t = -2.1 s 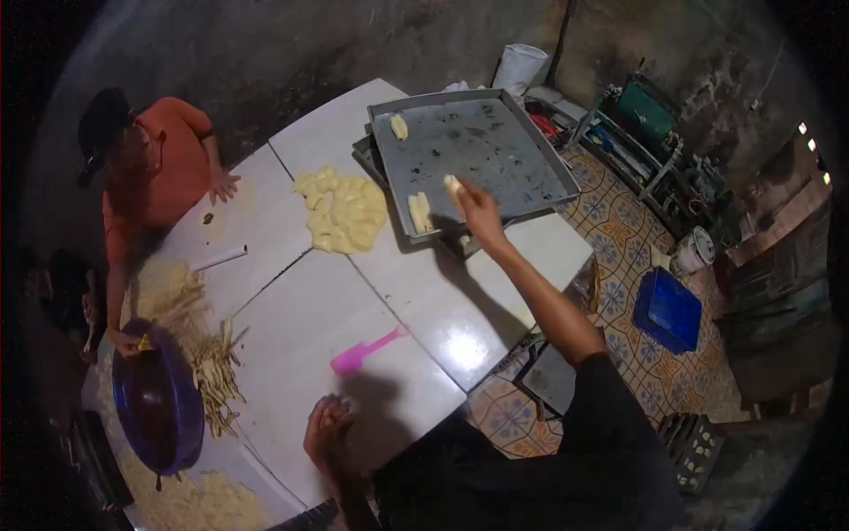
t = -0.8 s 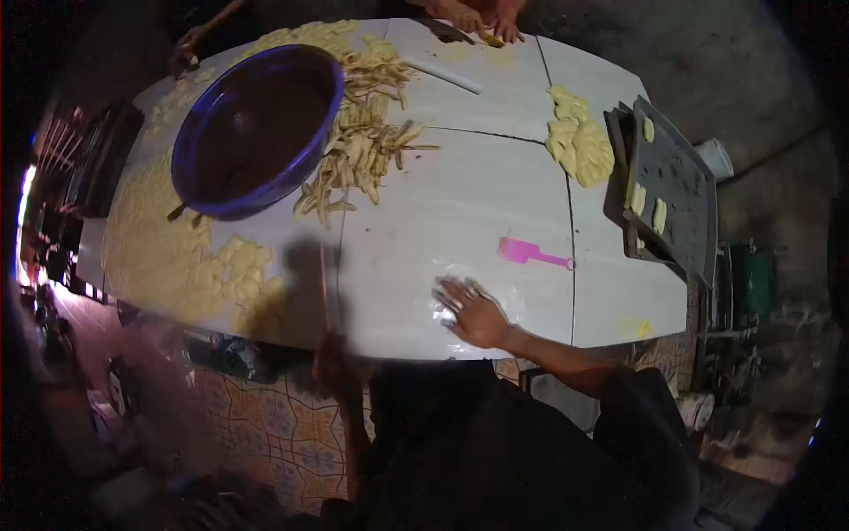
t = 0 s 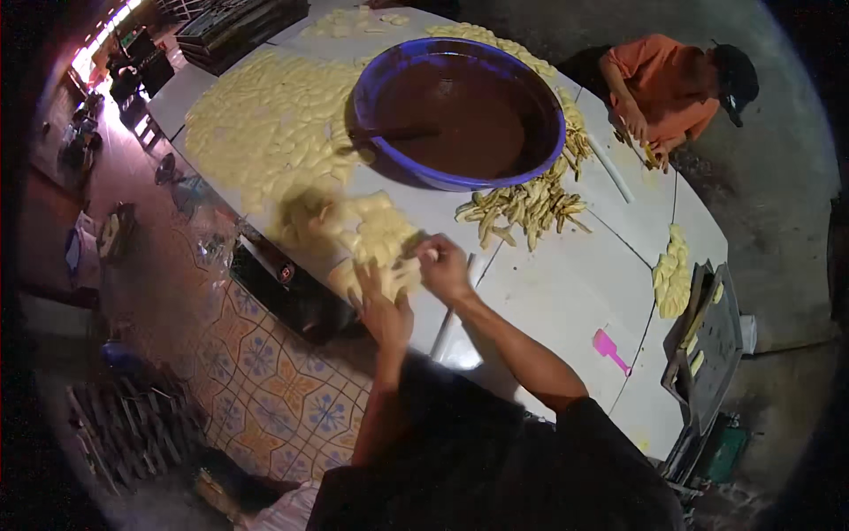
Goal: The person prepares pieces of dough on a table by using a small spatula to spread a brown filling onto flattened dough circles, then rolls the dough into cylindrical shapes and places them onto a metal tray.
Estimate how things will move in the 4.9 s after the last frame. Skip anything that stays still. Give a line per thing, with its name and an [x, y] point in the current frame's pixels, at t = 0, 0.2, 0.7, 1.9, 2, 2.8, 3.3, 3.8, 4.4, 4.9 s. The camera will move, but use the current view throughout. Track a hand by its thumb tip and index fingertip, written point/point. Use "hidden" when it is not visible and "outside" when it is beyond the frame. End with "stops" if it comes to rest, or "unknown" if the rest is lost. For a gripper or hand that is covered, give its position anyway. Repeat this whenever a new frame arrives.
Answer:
pink spatula: [610, 350] [610, 350] [610, 350] [610, 350] [610, 350] [600, 345] [522, 173] [471, 176] [555, 358] [572, 368]
white rolling pin: [452, 313] [452, 313] hidden [528, 341] [513, 360] [552, 308] [446, 299] [449, 303] [440, 288] [439, 287]
piece of yellow dough: [427, 254] [543, 257] [542, 348] [552, 344] stops
left hand: [401, 288]/[359, 260] [399, 287]/[366, 262] [533, 349]/[535, 329] [521, 341]/[534, 334] [506, 361]/[520, 351] [552, 314]/[577, 292] [449, 307]/[454, 286] [449, 310]/[456, 286] [444, 295]/[451, 268] [443, 293]/[449, 265]
right hand: [420, 250]/[421, 246] [561, 244]/[559, 238] [551, 347]/[553, 335] [556, 361]/[565, 348] [542, 382]/[552, 368] [592, 350]/[604, 336] [533, 178]/[526, 171] [471, 172]/[465, 170] [553, 372]/[559, 349] [593, 377]/[586, 368]

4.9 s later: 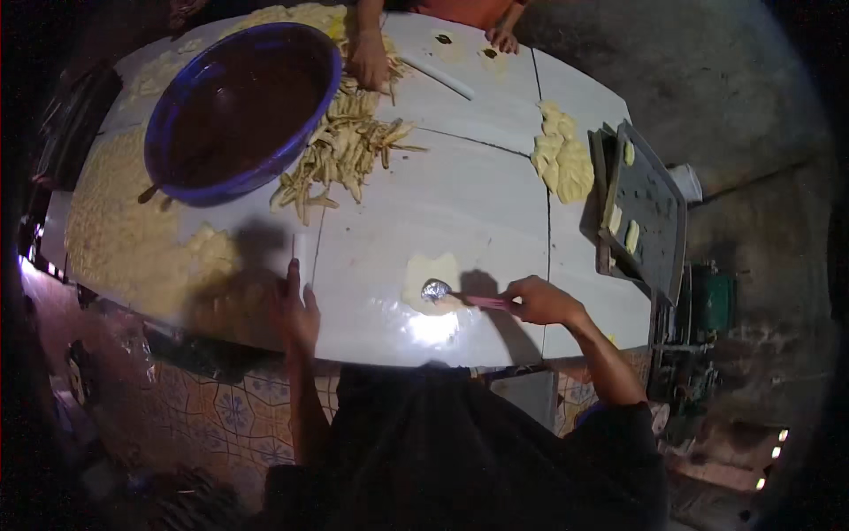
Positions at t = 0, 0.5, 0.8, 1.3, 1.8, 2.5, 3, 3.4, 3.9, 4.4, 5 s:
pink spatula: [480, 301] [528, 249] stops
white rolling pin: [297, 279] [297, 280] [296, 290] [297, 297] stops
piece of yellow dough: [432, 283] [432, 283] [432, 283] [432, 283] [435, 275] [435, 267] [431, 253] [429, 348] hidden hidden [428, 345]
piece of yellow dough: hidden hidden hidden hidden hidden hidden hidden hidden [256, 297] [321, 298] [432, 293]
banana strip: hidden [326, 201] [345, 231] [428, 287] hidden hidden hidden hidden hidden hidden hidden
left hand: [303, 282]/[293, 254] [308, 292]/[292, 266] [328, 282]/[319, 260] [422, 291]/[428, 275] [420, 277]/[418, 277] [428, 262]/[410, 229] [419, 258]/[424, 230] [406, 356]/[419, 326] [249, 331]/[229, 311] [281, 326]/[259, 308] [411, 286]/[407, 263]
right hand: [505, 304]/[494, 296] [327, 206]/[330, 194] [338, 218]/[329, 202] [441, 290]/[439, 285] [448, 280]/[446, 267] [432, 269]/[446, 244] [440, 255]/[440, 239] [453, 326]/[446, 301] [344, 301]/[331, 290] [320, 302]/[313, 284] [448, 290]/[450, 270]

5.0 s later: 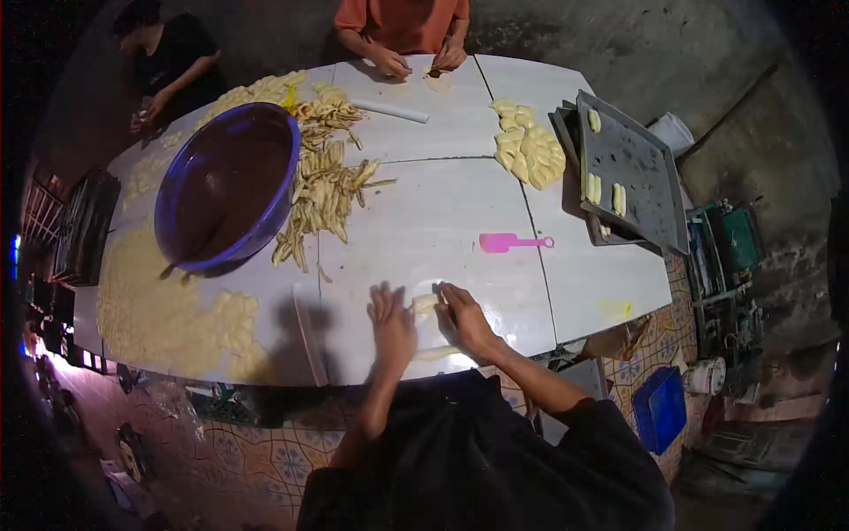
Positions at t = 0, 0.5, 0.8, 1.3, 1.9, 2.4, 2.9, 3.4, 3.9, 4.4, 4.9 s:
pink spatula: [511, 242] [511, 242] [511, 242] [511, 242] [511, 242] [511, 242] [509, 243] [263, 203] [249, 225] [449, 307] [476, 304]
white rolling pin: [309, 335] [309, 335] [297, 356] [334, 276] [417, 298] [425, 290] [424, 262] [318, 339] [319, 338] [317, 337] [315, 346]
left hand: [410, 305]/[401, 286] [396, 319]/[360, 296] [311, 381]/[304, 362] [312, 284]/[309, 257] [394, 312]/[398, 293] [409, 264]/[388, 238] [429, 265]/[437, 235] [336, 350]/[327, 330] [341, 353]/[331, 337] [328, 347]/[325, 328] [322, 351]/[314, 330]
right hand: [443, 299]/[441, 282] [450, 319]/[443, 297] [443, 320]/[432, 295] [364, 272]/[361, 250] [456, 304]/[452, 285] [454, 274]/[452, 261] [514, 251]/[513, 231] [294, 200]/[275, 198] [259, 221]/[258, 224] [455, 318]/[445, 297] [496, 303]/[491, 299]

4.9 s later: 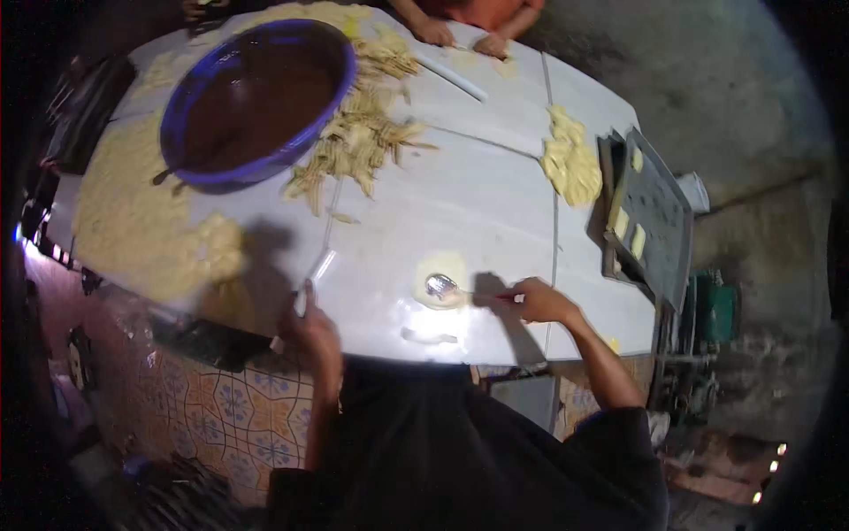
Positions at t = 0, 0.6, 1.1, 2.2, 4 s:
pink spatula: [484, 299] [524, 235] stops
piece of yellow dough: [430, 337] [430, 337] [430, 337] [430, 337] [637, 257]
piece of yellow dough: [440, 280] [440, 280] [440, 280] [439, 259] [641, 260]
banana strip: [345, 218] [346, 220] [436, 282] hidden hidden
left hand: [308, 303]/[306, 279] [317, 308]/[309, 278] [422, 299]/[428, 279] [431, 254]/[415, 220] [412, 293]/[401, 271]
right hand: [504, 303]/[498, 297] [349, 227]/[343, 217] [450, 298]/[441, 285] [437, 253]/[453, 228] [638, 260]/[631, 252]

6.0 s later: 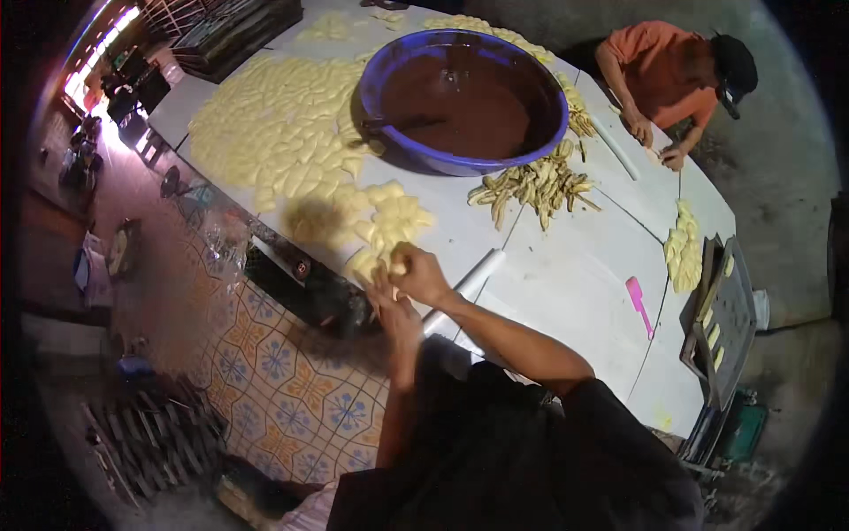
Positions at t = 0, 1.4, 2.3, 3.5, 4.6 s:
pink spatula: [639, 304] [639, 304] [639, 304] [633, 293] [601, 232]
white rolling pin: [462, 291] [462, 291] [568, 338] [464, 289] [460, 289]
piece of yellow dough: [398, 267] [569, 346] [584, 325] stops
left hand: [401, 289]/[373, 264] [562, 361]/[570, 317] [540, 347]/[551, 330] [462, 305]/[474, 274] [458, 293]/[471, 272]
right hand: [393, 266]/[396, 258] [564, 351]/[574, 328] [570, 361]/[578, 344] [629, 293]/[633, 291] [597, 236]/[585, 234]

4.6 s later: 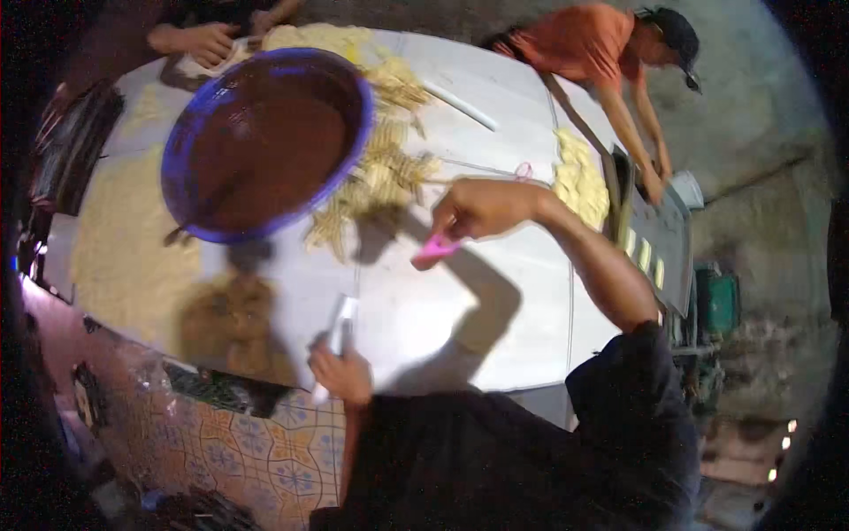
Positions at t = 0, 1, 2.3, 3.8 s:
pink spatula: [444, 243] [560, 281] stops
white rolling pin: [334, 345] [331, 332] [346, 331] [346, 331]
piece of yellow dough: [482, 324] [482, 324] [482, 324] [490, 285]
left hand: [342, 341]/[343, 317] [345, 333]/[331, 298] [459, 320]/[464, 315] [473, 253]/[462, 217]
right hand: [448, 242]/[433, 243] [497, 268]/[496, 257] [477, 332]/[470, 318] [505, 260]/[512, 243]

